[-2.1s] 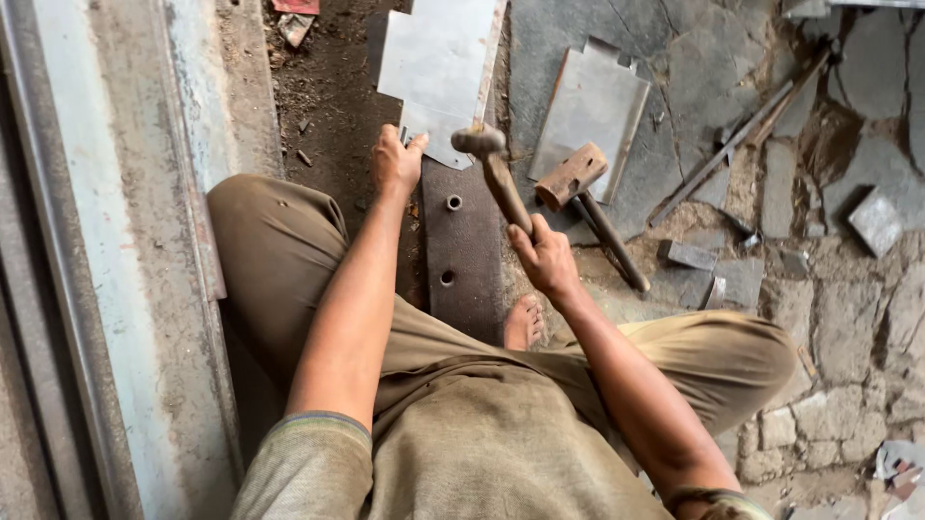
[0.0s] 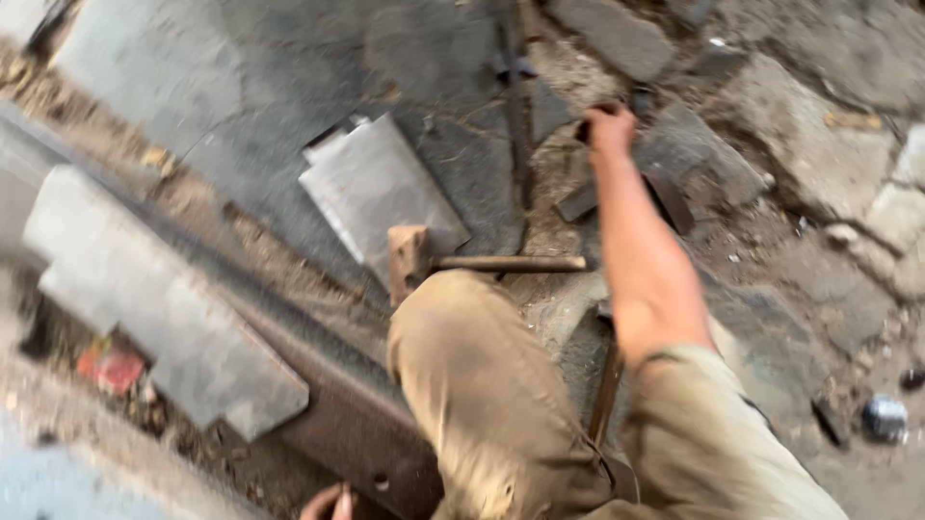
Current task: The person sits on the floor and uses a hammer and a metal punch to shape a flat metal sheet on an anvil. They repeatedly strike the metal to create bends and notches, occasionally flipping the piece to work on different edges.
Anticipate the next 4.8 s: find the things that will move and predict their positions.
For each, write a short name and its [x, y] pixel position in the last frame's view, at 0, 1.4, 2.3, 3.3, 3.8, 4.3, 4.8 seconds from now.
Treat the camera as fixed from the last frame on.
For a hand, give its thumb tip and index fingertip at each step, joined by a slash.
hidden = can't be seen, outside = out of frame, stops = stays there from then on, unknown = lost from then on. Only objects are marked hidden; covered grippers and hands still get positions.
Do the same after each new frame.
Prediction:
long notched metal sheet: [162, 303] [162, 303] [162, 303] [225, 367] [168, 461] stops
ball-peen hammer with wooden handle: [607, 383] hidden [310, 397] [394, 357] [391, 350] [381, 357] [343, 384]
thick dark metal punch: [593, 127] [254, 362] [293, 356] [277, 369] [239, 411] [271, 383] [302, 371]
thin shiny metal punch: [344, 495] [386, 446] stops
left hand: [341, 490]/[342, 480] [262, 356]/[266, 358] [304, 350]/[281, 350] [297, 366]/[282, 385] [258, 399]/[261, 408] [282, 372]/[278, 373] [322, 359]/[290, 361]
right hand: [583, 106]/[596, 96] [617, 361]/[613, 352] [334, 422]/[338, 392] [375, 371]/[392, 369] [375, 368]/[393, 363] [368, 378]/[387, 370] [353, 445]/[364, 426]

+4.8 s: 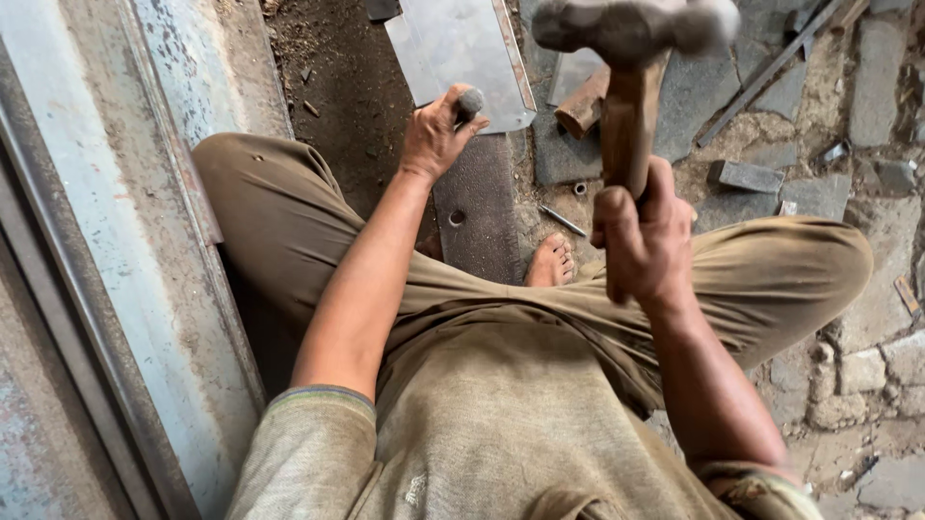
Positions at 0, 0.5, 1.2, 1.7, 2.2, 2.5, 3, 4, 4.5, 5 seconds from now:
long notched metal sheet: [455, 51] [455, 51] outside outside outside outside [423, 22] [440, 29] [427, 36] [441, 35]
ball-peen hammer with wooden handle: [629, 137] [540, 230] [562, 273] [562, 273] [562, 273] [577, 273] [580, 120] [537, 154] [529, 165] [500, 184]
thick dark metal punch: [465, 108] [401, 78] [581, 188] [580, 183] [553, 172] [549, 150] stops
left hand: [484, 116]/[463, 90] [425, 70]/[416, 74] [446, 102]/[411, 86] [394, 20]/outside [531, 37]/[422, 16] [471, 48]/[411, 40] [428, 76]/[399, 85] [437, 53]/[412, 58] [431, 63]/[409, 68] [450, 70]/[400, 70]
right hand: [609, 188]/[610, 185] [534, 231]/[534, 249] [571, 170]/[576, 156] [572, 163]/[578, 150] [561, 168]/[568, 172] [538, 234]/[529, 234] [575, 157]/[592, 112] [543, 174]/[551, 142] [534, 181]/[541, 153] [510, 200]/[516, 166]

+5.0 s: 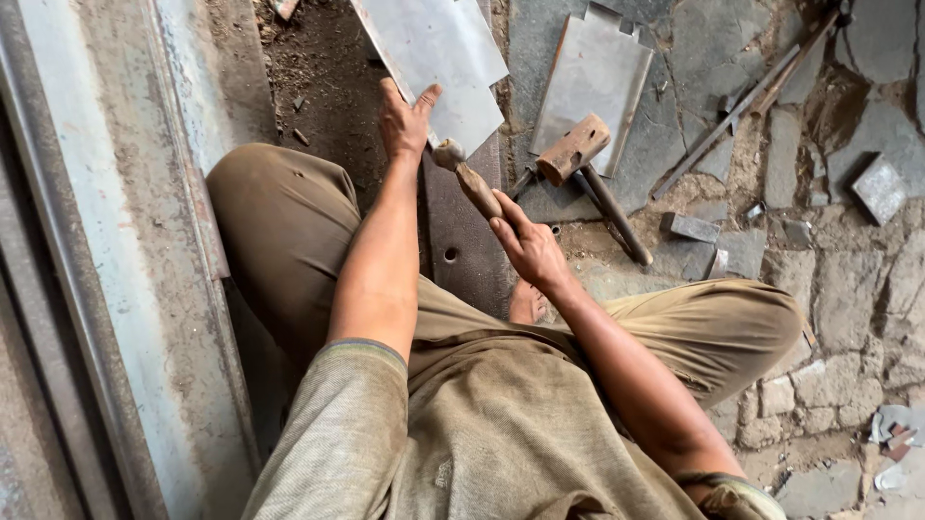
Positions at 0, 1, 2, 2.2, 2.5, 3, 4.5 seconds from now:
long notched metal sheet: [434, 58] [464, 36] [474, 44] [475, 40] [475, 29] [488, 26] [488, 26]
ball-peen hammer with wooden handle: [491, 209] [550, 280] [550, 280] [550, 280] [550, 280] [550, 280] [729, 165]
thin shiny metal punch: [542, 251] [542, 251] [542, 251] [546, 243] [551, 230] [523, 74] [479, 111]
small hollow metal ring die: hidden [553, 227] hidden hidden hidden [476, 110] hidden
left hand: [438, 92]/[385, 86] [432, 111]/[423, 89] [443, 109]/[438, 103] [443, 110]/[437, 102] [443, 105]/[438, 97] [491, 118]/[498, 100] [481, 118]/[474, 119]
right hand: [493, 225]/[499, 193] [551, 230]/[561, 222] [538, 228]/[549, 220] [534, 242]/[539, 234] [552, 208]/[558, 206] [506, 91]/[509, 93] [701, 232]/[676, 220]

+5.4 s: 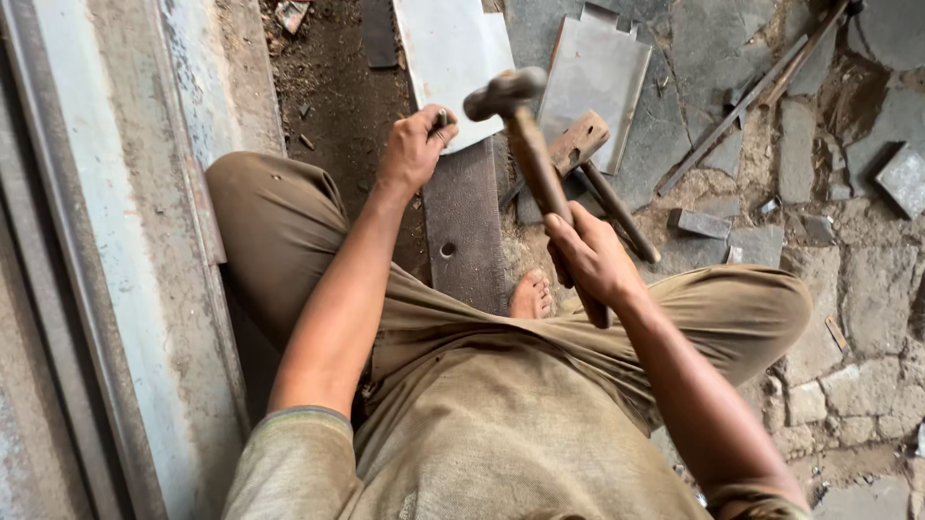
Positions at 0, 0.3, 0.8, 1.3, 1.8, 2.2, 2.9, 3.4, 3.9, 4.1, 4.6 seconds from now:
long notched metal sheet: [452, 61] [450, 51] [462, 43] [459, 58] [456, 49] [463, 51] stops
ball-peen hammer with wooden handle: [542, 176] [561, 215] [626, 142] [548, 187] [503, 201] [548, 264] [538, 251] [538, 251] [576, 245] [585, 227] [739, 194]
thin shiny metal punch: [441, 120] [400, 87] [422, 98] [423, 99] [423, 108] [394, 102] [395, 101] [434, 101] [442, 111] [449, 115] [480, 129]
left hand: [455, 130]/[453, 128] [417, 90]/[402, 92] [448, 112]/[402, 95] [443, 112]/[416, 109] [440, 114]/[413, 111] [412, 105]/[404, 117] [410, 104]/[407, 118] [427, 86]/[423, 86] [442, 95]/[437, 97] [453, 101]/[447, 103] [488, 137]/[481, 138]
right hand: [550, 221]/[555, 237] [565, 236]/[561, 254] [606, 219]/[589, 223] [547, 223]/[545, 223] [511, 217]/[514, 233] [563, 250]/[544, 285] [549, 238]/[535, 269] [549, 236]/[536, 268] [589, 245]/[569, 272] [593, 234]/[577, 261] [615, 198]/[599, 180]

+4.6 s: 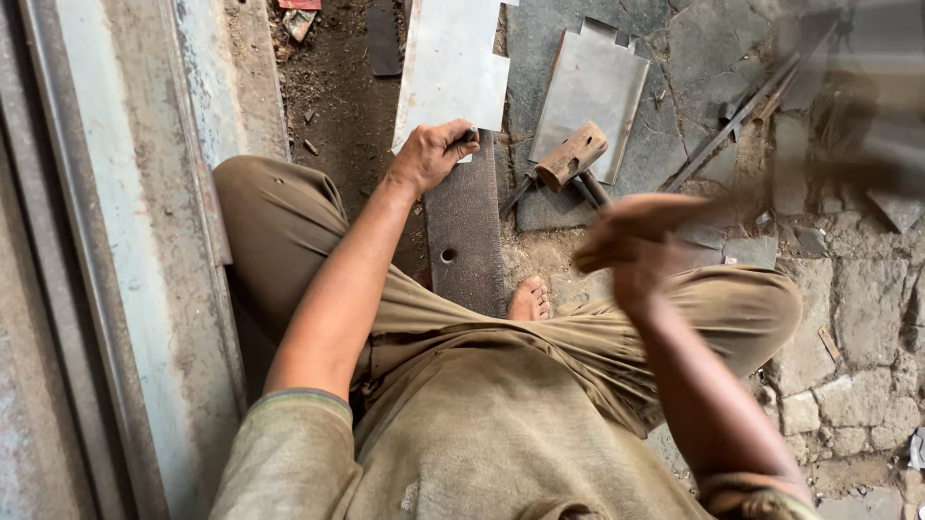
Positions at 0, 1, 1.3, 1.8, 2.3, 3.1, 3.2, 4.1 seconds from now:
long notched metal sheet: [454, 65] [459, 43] [465, 40] [450, 54] [452, 54] [488, 22] stops
ball-peen hammer with wooden handle: [723, 205] [555, 200] [587, 148] [533, 154] [512, 181] [680, 225] [690, 238] [699, 218]
thick dark metal punch: [516, 195] [516, 195] [516, 195] [516, 195] [516, 195] [516, 195] [516, 195] [561, 187]
thin shiny metal punch: [470, 137] [401, 165] [397, 140] [393, 141] [396, 135] [396, 148] [453, 149] [531, 235]
small hollow metal ring die: [451, 174] [451, 174] [451, 174] [451, 174] [451, 174] [451, 174] [481, 146] [550, 259]
left hand: [477, 145]/[471, 146] [425, 147]/[418, 149] [419, 142]/[416, 142] [414, 141]/[407, 139] [417, 137]/[407, 133] [454, 151]/[423, 135] [475, 158]/[451, 145] [561, 190]/[549, 188]
right hand: [599, 209]/[585, 190] [563, 224]/[554, 245] [594, 205]/[577, 219] [543, 193]/[538, 207] [514, 206]/[522, 224] [696, 228]/[649, 252] [712, 237]/[663, 257] [721, 218]/[672, 238]

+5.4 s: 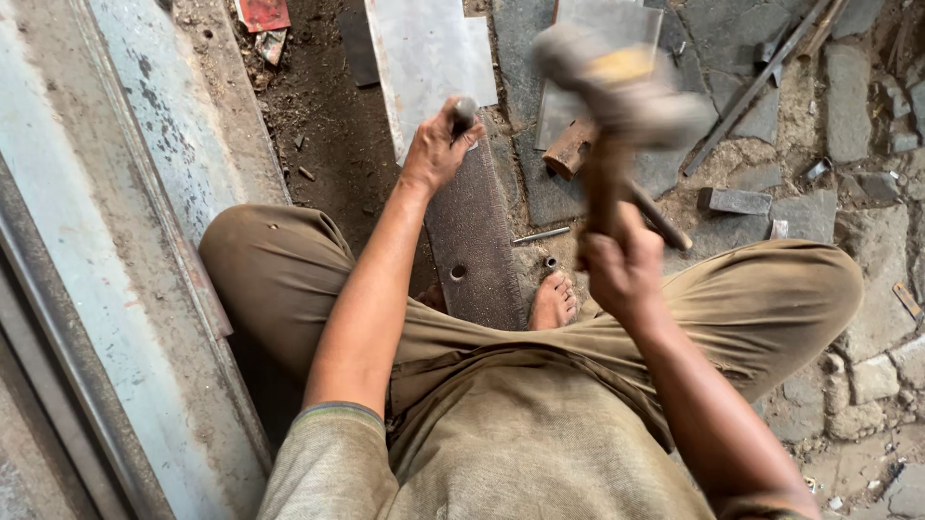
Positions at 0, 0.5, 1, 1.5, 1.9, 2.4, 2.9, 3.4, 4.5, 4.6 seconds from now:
long notched metal sheet: [429, 65] [429, 65] [415, 55] [376, 67] [369, 79] [369, 79] [369, 79] [369, 79] [368, 34] [371, 28]
ball-peen hammer with wooden handle: [607, 173] [611, 208] [603, 210] [542, 208] [517, 207] [522, 208] [523, 208] [597, 188] [541, 310] [541, 310]
thick dark metal punch: [462, 118] [377, 106] [421, 116] [419, 130] [432, 138] [417, 142] [422, 142] [460, 160] [426, 157] [427, 159]
left hand: [480, 125]/[472, 111] [390, 100]/[394, 104] [424, 104]/[431, 109] [430, 121]/[428, 117] [438, 129]/[437, 127] [432, 133]/[421, 129] [440, 137]/[425, 129] [471, 162]/[461, 145] [443, 152]/[445, 161] [440, 150]/[445, 158]
right hand: [586, 224]/[585, 233] [617, 239]/[601, 259] [613, 242]/[598, 262] [553, 226]/[553, 251] [518, 218]/[537, 246] [521, 219]/[540, 247] [525, 219]/[537, 247] [595, 248]/[586, 260] [487, 141]/[492, 138] [487, 137]/[490, 134]

